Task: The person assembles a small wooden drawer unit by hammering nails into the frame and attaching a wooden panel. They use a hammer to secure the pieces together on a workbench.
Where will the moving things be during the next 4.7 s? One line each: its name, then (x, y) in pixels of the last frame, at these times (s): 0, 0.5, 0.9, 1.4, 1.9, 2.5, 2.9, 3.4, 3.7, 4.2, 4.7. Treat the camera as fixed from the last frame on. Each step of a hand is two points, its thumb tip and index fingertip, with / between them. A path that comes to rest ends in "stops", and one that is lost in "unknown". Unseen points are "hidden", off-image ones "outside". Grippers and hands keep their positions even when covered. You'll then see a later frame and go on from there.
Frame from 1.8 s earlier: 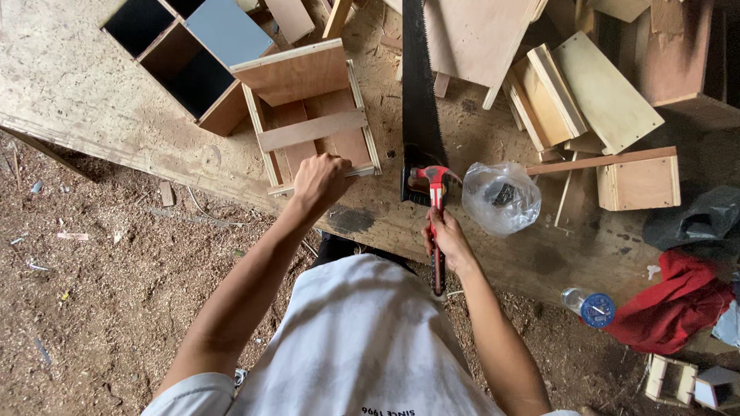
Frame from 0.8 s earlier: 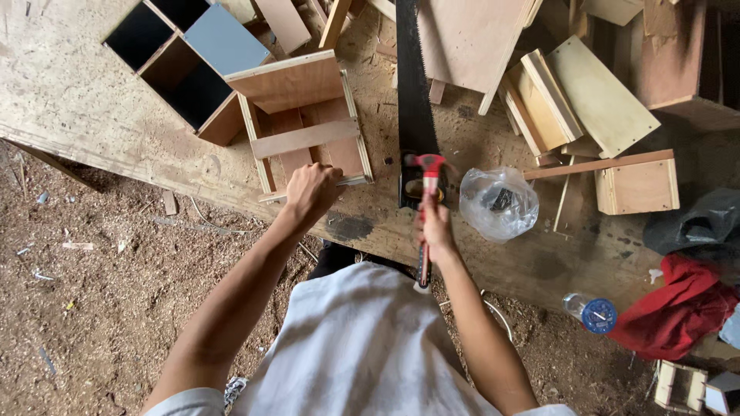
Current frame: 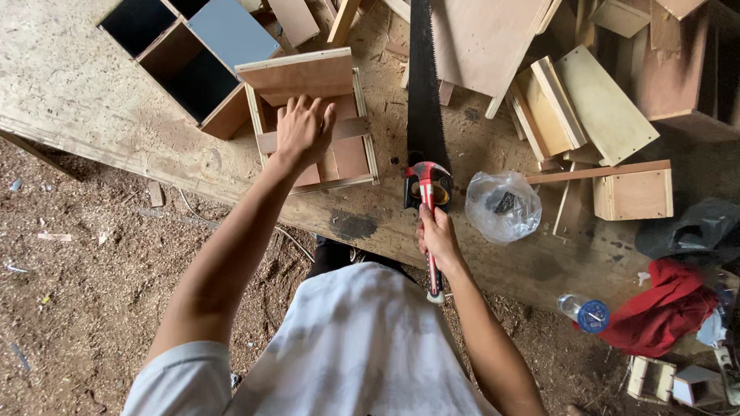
red claw hammer: (429, 217) (410, 158) (405, 160) (436, 192) (457, 179) (431, 176) (422, 174) (423, 175) (422, 175) (423, 180) (429, 186)
small plywood drawer frame with cross slats: (310, 122) (308, 126) (308, 132) (314, 129) (323, 114) (344, 130) (337, 132) stops
left hand: (337, 106)/(325, 106) (333, 112)/(323, 134) (333, 118)/(321, 136) (366, 183)/(345, 187) (349, 165)/(349, 159) (401, 205)/(390, 168) (385, 152)/(381, 106) (383, 148)/(383, 117) (377, 154)/(384, 124) (380, 152)/(382, 116) (382, 151)/(379, 120)
right hand: (424, 206)/(420, 219) (396, 163)/(404, 159) (393, 167)/(401, 168) (421, 184)/(426, 195) (438, 174)/(440, 177) (398, 181)/(421, 176) (385, 180)/(408, 174) (385, 178)/(401, 166) (386, 181)/(402, 163) (396, 178)/(408, 173) (397, 182)/(419, 175)

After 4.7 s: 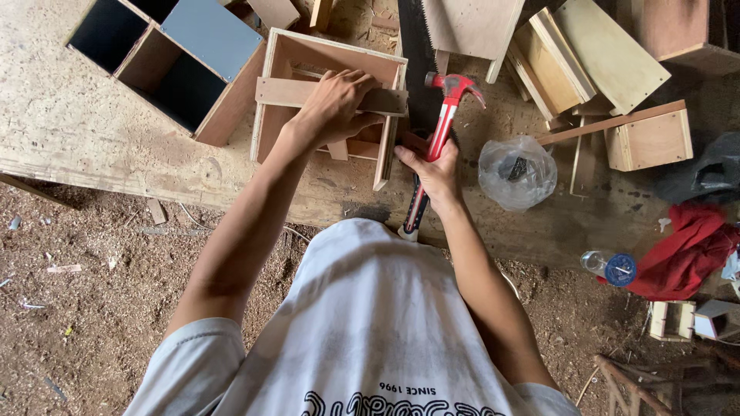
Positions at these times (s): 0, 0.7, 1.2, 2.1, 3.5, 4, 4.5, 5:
red claw hammer: (435, 150) (425, 147) (439, 150) (418, 149) (425, 156) (425, 156) (423, 155) (423, 147)
left hand: (381, 121)/(373, 88) (378, 144)/(383, 107) (383, 114)/(372, 118) (371, 110)/(366, 105) (370, 138)/(356, 110) (367, 93)/(351, 115) (370, 103)/(351, 95) (373, 90)/(340, 104)
right hand: (401, 150)/(423, 141) (393, 155)/(407, 143) (412, 151)/(428, 151) (386, 159)/(409, 143) (390, 164)/(411, 159) (391, 161)/(413, 156) (390, 159)/(402, 152) (390, 154)/(404, 140)

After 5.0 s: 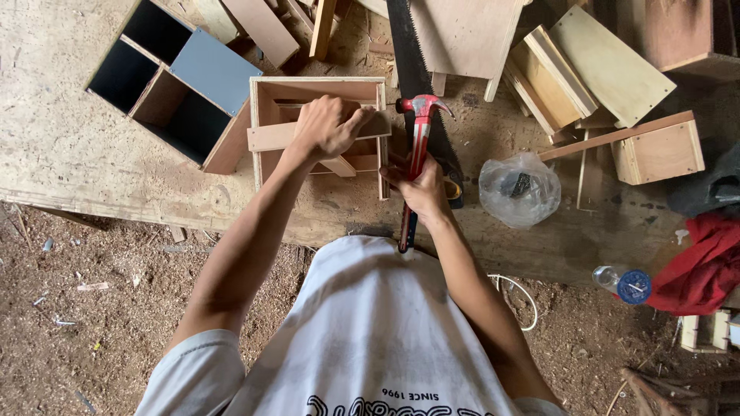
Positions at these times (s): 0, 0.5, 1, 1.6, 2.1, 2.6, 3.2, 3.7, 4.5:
red claw hammer: (416, 164) (417, 161) (414, 163) (439, 172) (424, 195) (411, 211) (421, 181) (435, 172) (423, 176)
left hand: (365, 111)/(336, 125) (351, 101)/(329, 115) (355, 99)/(331, 116) (371, 88)/(349, 121) (365, 87)/(348, 115) stops
right hand: (384, 172)/(398, 158) (385, 169)/(405, 166) (385, 165)/(395, 157) (431, 188)/(441, 189) (427, 198)/(437, 193) (419, 198)/(427, 194) (427, 189)/(435, 181) (427, 187)/(433, 189) (422, 189)/(430, 192)

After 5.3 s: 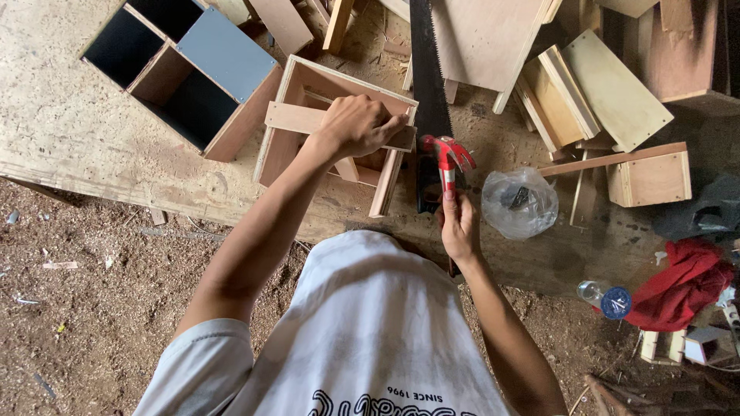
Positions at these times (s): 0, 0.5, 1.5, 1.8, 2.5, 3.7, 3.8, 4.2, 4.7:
red claw hammer: (449, 185) (423, 171) (431, 166) (432, 167) (442, 171) (428, 188) (427, 191) (431, 173) (447, 173)
small plywood drawer frame with cross slats: (338, 131) (338, 131) (335, 130) (338, 131) (336, 130) (332, 158) (333, 159) (332, 168) (272, 109)
left hand: (404, 122)/(361, 136) (404, 114)/(370, 135) (389, 110)/(365, 126) (396, 123)/(360, 133) (284, 161)/(278, 122) (241, 120)/(251, 111) (244, 118)/(255, 116) (272, 135)/(284, 152) (275, 130)/(269, 142)
right hand: (447, 195)/(442, 206) (381, 189)/(411, 158) (396, 186)/(415, 160) (396, 188)/(411, 157) (431, 160)/(430, 166) (399, 194)/(416, 184) (400, 193)/(419, 186) (408, 175)/(420, 170) (427, 169)/(432, 167)

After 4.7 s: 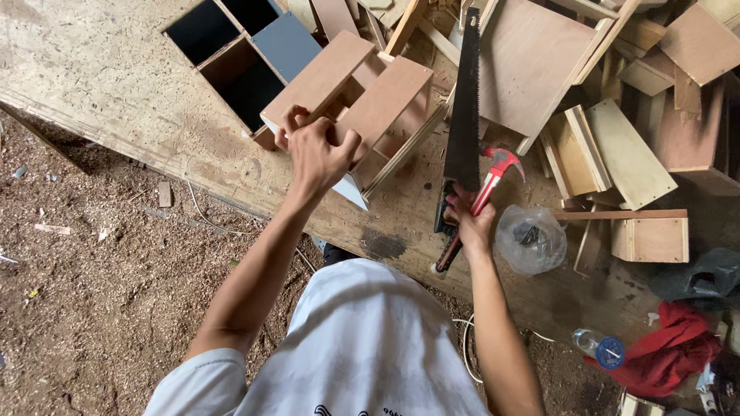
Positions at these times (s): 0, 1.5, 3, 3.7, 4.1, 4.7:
red claw hammer: (478, 206) (427, 202) (434, 200) (438, 202) (435, 203) (424, 221)
small plywood drawer frame with cross slats: (353, 116) (375, 115) (384, 108) stops
left hand: (352, 135)/(338, 144) (388, 121)/(379, 117) (387, 110)/(386, 128) (392, 115)/(385, 131) (396, 114)/(391, 131) (427, 143)/(404, 95)
right hand: (459, 199)/(464, 198) (417, 207)/(425, 195) (421, 199)/(431, 211) (426, 200)/(433, 215) (421, 201)/(426, 216) (411, 215)/(417, 228)

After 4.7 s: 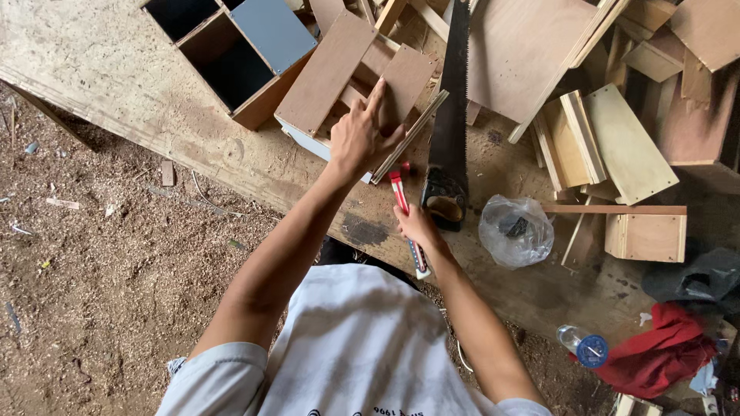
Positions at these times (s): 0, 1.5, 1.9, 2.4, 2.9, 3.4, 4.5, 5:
left hand: (404, 132)/(379, 81) (396, 140)/(376, 84) (399, 141)/(379, 82) (395, 144)/(376, 88) (394, 141)/(373, 88) (394, 141)/(375, 85) (399, 122)/(362, 120) (399, 124)/(361, 117)
right hand: (394, 207)/(400, 220) (378, 164)/(378, 165) (377, 165)/(379, 166) (377, 168)/(377, 169) (372, 169)/(375, 169) (371, 171)/(374, 173) (397, 121)/(380, 129) (392, 116)/(363, 128)

